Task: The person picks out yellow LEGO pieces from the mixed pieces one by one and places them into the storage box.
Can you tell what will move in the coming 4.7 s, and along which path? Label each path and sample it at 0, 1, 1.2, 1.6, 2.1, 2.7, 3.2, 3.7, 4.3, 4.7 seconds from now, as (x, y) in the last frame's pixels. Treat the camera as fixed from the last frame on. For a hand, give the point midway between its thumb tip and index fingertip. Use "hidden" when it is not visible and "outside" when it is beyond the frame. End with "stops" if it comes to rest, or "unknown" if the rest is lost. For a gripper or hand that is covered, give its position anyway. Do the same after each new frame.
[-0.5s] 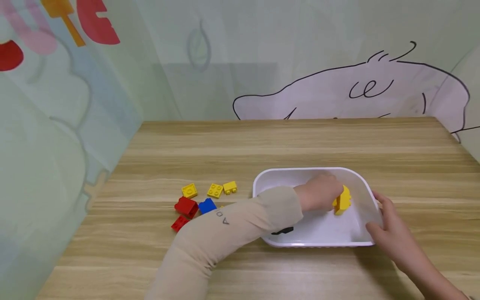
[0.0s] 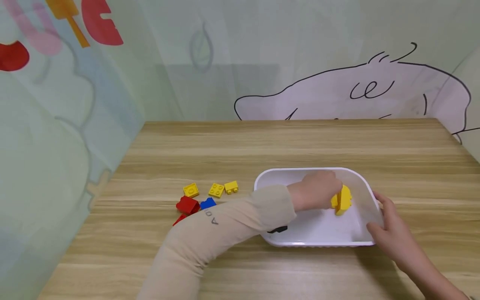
left hand: (323, 199) (303, 187) (300, 186) (293, 180) (265, 164) (244, 164) (236, 167) (231, 179) (229, 186) (230, 186)

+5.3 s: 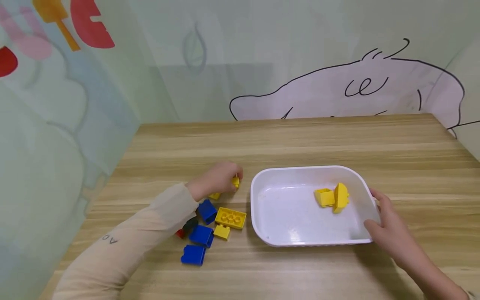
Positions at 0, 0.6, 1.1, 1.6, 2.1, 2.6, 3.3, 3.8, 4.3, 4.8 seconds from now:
small yellow two-stud brick: (235, 181) (241, 175) (253, 166) (260, 165) (272, 166) (289, 172) (304, 177) (310, 184) (314, 189) (313, 195)
left hand: (229, 184) (234, 176) (246, 167) (253, 168) (265, 170) (280, 174) (296, 180) (301, 185) (305, 189) (302, 190)

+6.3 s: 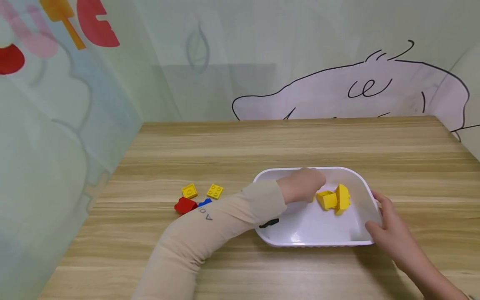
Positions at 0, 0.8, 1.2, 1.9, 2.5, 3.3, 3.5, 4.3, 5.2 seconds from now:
flat yellow square LEGO plate: (215, 192) (215, 192) (215, 192) (215, 192) (215, 192) (218, 188) (219, 187) (220, 181) (244, 171)
left hand: (303, 189) (294, 188) (280, 182) (233, 173) (216, 185) (214, 190) (214, 190) (214, 185) (236, 175)

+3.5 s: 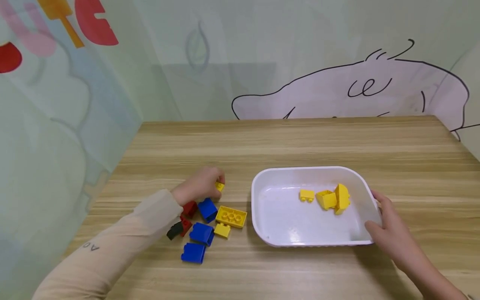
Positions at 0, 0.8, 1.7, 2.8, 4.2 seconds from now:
flat yellow square LEGO plate: (219, 187) (220, 181) (244, 170) (265, 171) (302, 197)
left hand: (213, 190) (214, 185) (236, 174) (259, 176) (291, 197)

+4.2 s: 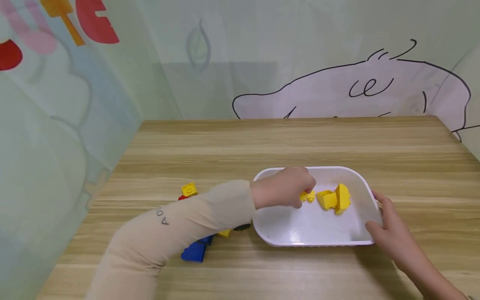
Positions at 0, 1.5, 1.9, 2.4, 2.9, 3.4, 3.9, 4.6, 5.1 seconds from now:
flat yellow square LEGO plate: (304, 197) (320, 206) (321, 208) (318, 211) (317, 212) (317, 212) (311, 209) stops
left hand: (292, 197) (307, 208) (308, 209) (306, 211) (304, 210) (305, 210) (308, 206) (290, 195) (273, 188)

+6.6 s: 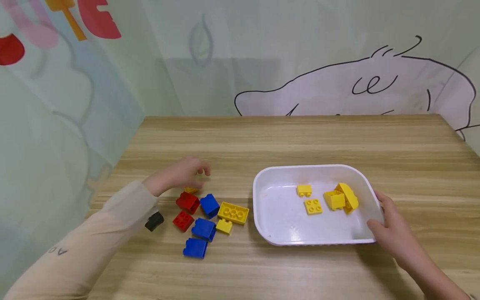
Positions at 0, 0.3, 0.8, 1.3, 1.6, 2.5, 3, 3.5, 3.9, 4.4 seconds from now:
flat yellow square LEGO plate: (191, 189) (191, 189) (194, 182) (197, 181) (201, 177) (233, 165) (253, 162) (282, 166) (295, 173) (310, 184)
left hand: (198, 181) (196, 185) (194, 187) (193, 186) (197, 182) (228, 170) (246, 168) (276, 173) (287, 179) (301, 188)

